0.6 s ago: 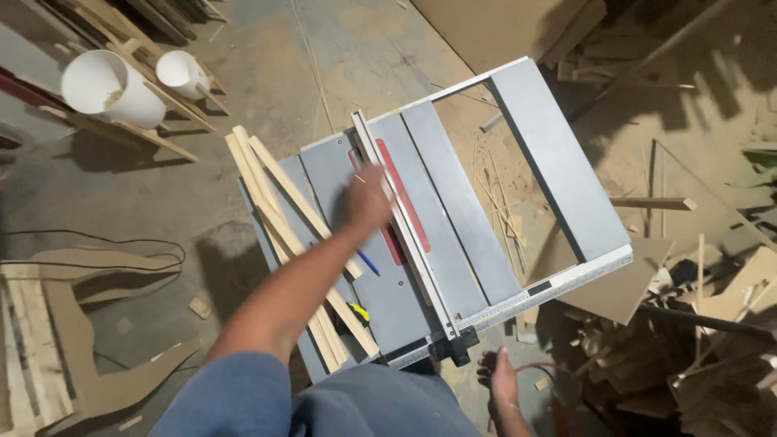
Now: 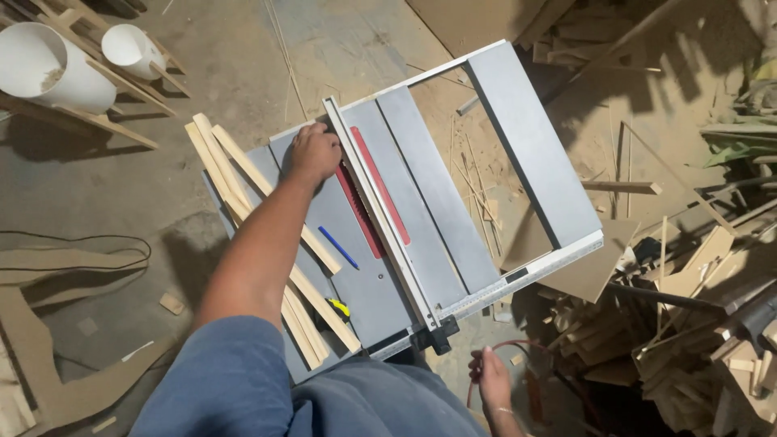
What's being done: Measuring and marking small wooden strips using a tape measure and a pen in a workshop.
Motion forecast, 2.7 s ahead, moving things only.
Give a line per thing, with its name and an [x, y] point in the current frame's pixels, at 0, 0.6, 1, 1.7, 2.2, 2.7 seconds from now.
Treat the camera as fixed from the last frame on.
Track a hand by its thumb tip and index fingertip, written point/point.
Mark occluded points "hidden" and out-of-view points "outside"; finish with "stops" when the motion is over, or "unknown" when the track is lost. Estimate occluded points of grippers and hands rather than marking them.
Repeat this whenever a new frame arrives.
thin light wooden strip: [368, 218] [397, 282] [409, 305] [428, 336] [430, 343] [421, 321]
left hand: [331, 147]/[341, 150] [364, 214]/[355, 221] [391, 262]/[385, 269] [415, 302]/[410, 317] [427, 332]/[415, 342] [419, 316]/[410, 322]
right hand: [489, 347]/[469, 358] [446, 349]/[447, 347] [434, 353]/[426, 355] [451, 386]/[443, 381] [465, 420]/[452, 417] [459, 401]/[454, 416]

